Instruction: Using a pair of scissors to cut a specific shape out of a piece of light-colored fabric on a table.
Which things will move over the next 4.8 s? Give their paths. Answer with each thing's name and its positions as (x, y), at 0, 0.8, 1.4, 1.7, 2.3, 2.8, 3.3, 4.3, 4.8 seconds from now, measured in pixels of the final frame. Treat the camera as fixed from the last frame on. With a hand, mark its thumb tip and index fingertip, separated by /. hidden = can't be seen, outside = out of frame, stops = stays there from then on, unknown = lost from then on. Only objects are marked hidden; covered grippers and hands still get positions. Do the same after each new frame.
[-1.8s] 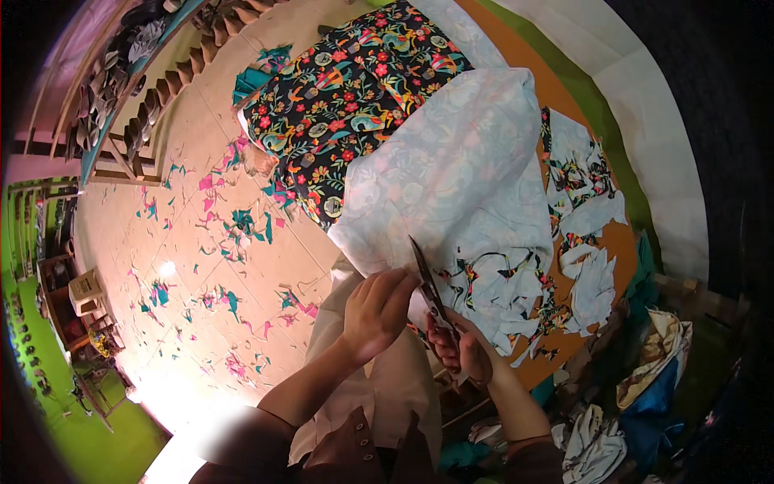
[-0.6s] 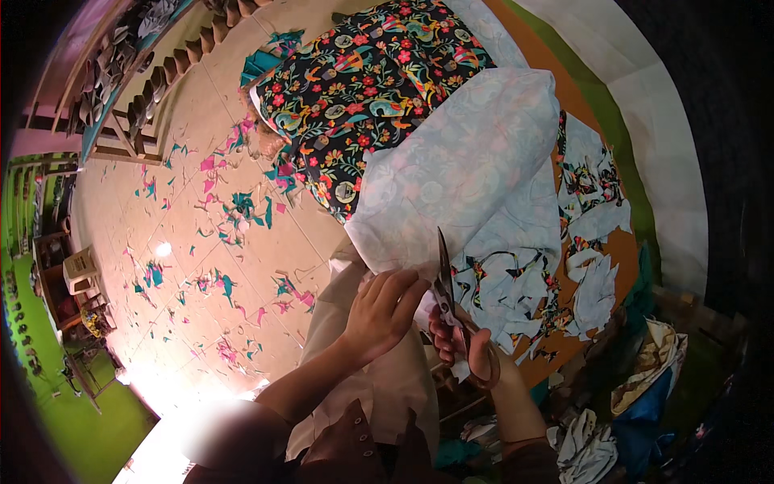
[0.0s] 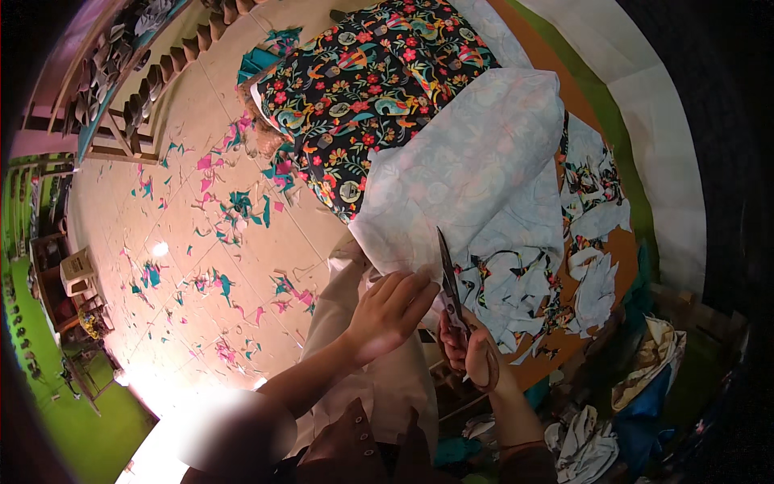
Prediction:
large metal scissors: (455, 309) (455, 288) (451, 275) (447, 270) (445, 267) (441, 264) stops
left hand: (412, 304)/(433, 285) (409, 313)/(427, 292) (414, 325)/(429, 306) (407, 318)/(422, 301) (408, 321)/(426, 302) (412, 322)/(427, 303) (410, 318)/(424, 304) (411, 323)/(424, 309) (413, 329)/(425, 314)
right hand: (465, 318)/(442, 329) (492, 295)/(450, 310) (493, 278)/(452, 298) (483, 278)/(451, 294) (476, 275)/(447, 289) (473, 255)/(447, 293) (471, 252)/(444, 294) (474, 262)/(440, 296) (476, 252)/(436, 287)

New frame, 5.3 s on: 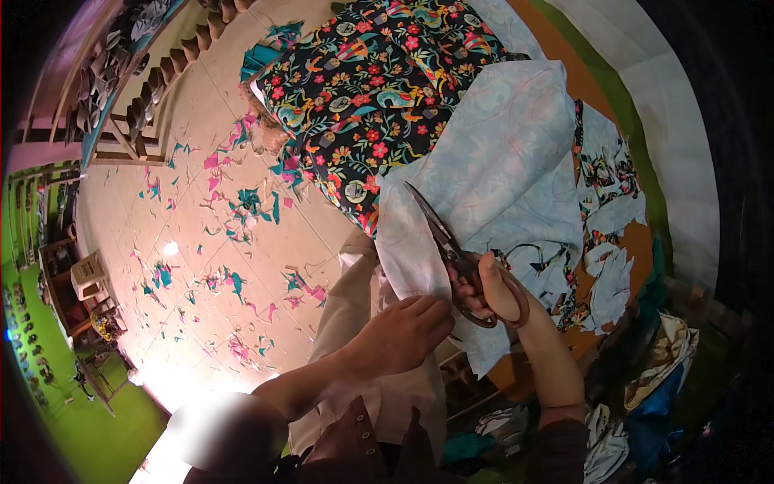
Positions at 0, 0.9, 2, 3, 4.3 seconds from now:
large metal scissors: (457, 258) (519, 307) (573, 346) (446, 362) (458, 343)
large floral fabric with pale reverse: (450, 149) (460, 155) (533, 175) (497, 159) (489, 158)
left hand: (431, 338)/(448, 320) (409, 258)/(399, 239) (521, 297)/(512, 277) (477, 313)/(476, 297) (478, 314)/(477, 294)
right hand: (495, 250)/(455, 284) (557, 317)/(502, 331) (557, 341)/(562, 331) (450, 383)/(419, 353) (464, 349)/(438, 350)

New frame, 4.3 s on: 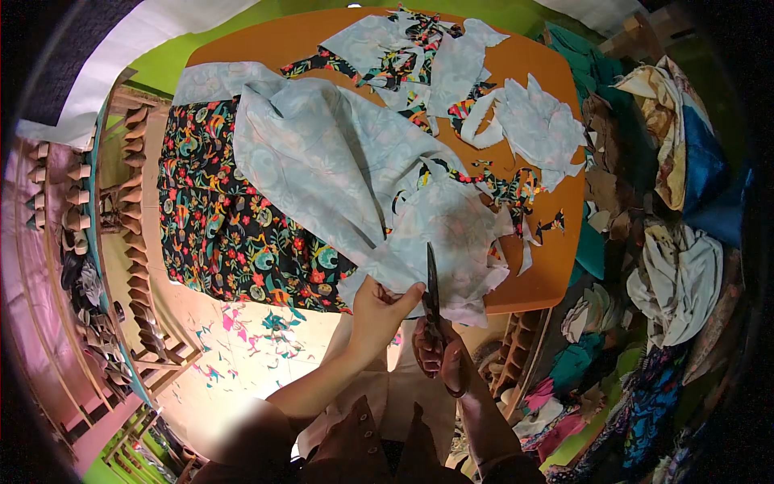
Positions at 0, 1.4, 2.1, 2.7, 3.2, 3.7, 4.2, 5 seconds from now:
large metal scissors: (434, 317) (455, 313) (448, 301) (445, 293) (445, 292) (438, 299) (436, 306) (416, 301)
left hand: (419, 286)/(407, 270) (415, 293)/(407, 276) (413, 297)/(413, 290) (411, 294)/(415, 296) (412, 292)/(417, 296) (410, 302)/(416, 306) (397, 300)/(401, 293) (396, 305)/(399, 306)
right hand: (443, 318)/(423, 336) (478, 314)/(451, 328) (463, 314)/(445, 314) (472, 297)/(453, 311) (473, 296)/(463, 313) (469, 298)/(460, 319) (467, 323)/(450, 325) (436, 313)/(430, 327)

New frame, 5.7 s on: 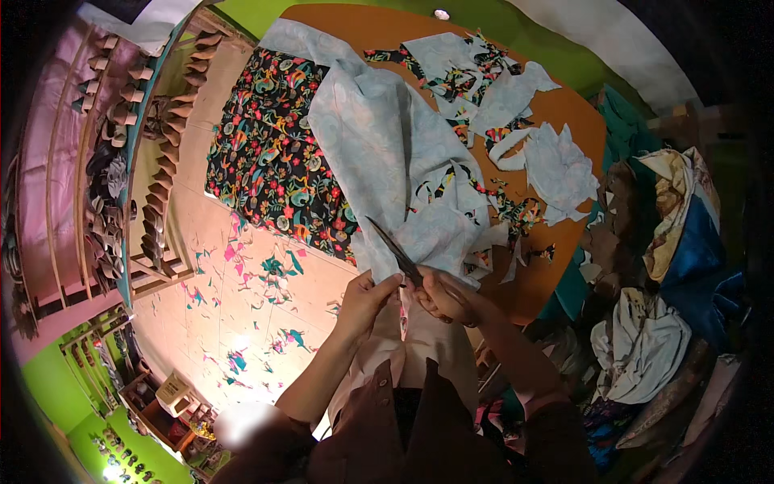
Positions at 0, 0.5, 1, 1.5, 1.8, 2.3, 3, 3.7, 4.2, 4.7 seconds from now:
large metal scissors: (409, 269) (411, 267) (413, 265) (466, 273) (484, 271) (492, 294) (523, 281) (482, 266) (500, 268) (438, 314)
pale cut fabric piece: hidden hidden hidden (425, 258) (425, 258) (440, 255) (460, 303) (422, 256) (427, 258) (395, 197)
left hand: (396, 279)/(397, 281) (400, 278)/(403, 282) (398, 277)/(402, 281) (344, 256)/(350, 254) (383, 270)/(386, 255) (417, 258)/(407, 255) (426, 261)/(454, 253) (405, 255)/(424, 215) (425, 268)/(431, 245) (406, 213)/(408, 180)
right hand: (427, 277)/(412, 292) (430, 261)/(420, 292) (431, 260)/(423, 291) (491, 266)/(459, 293) (503, 267)/(475, 290) (502, 294)/(478, 310) (494, 286)/(505, 277) (439, 272)/(460, 262) (467, 265)/(475, 256) (451, 334)/(418, 311)

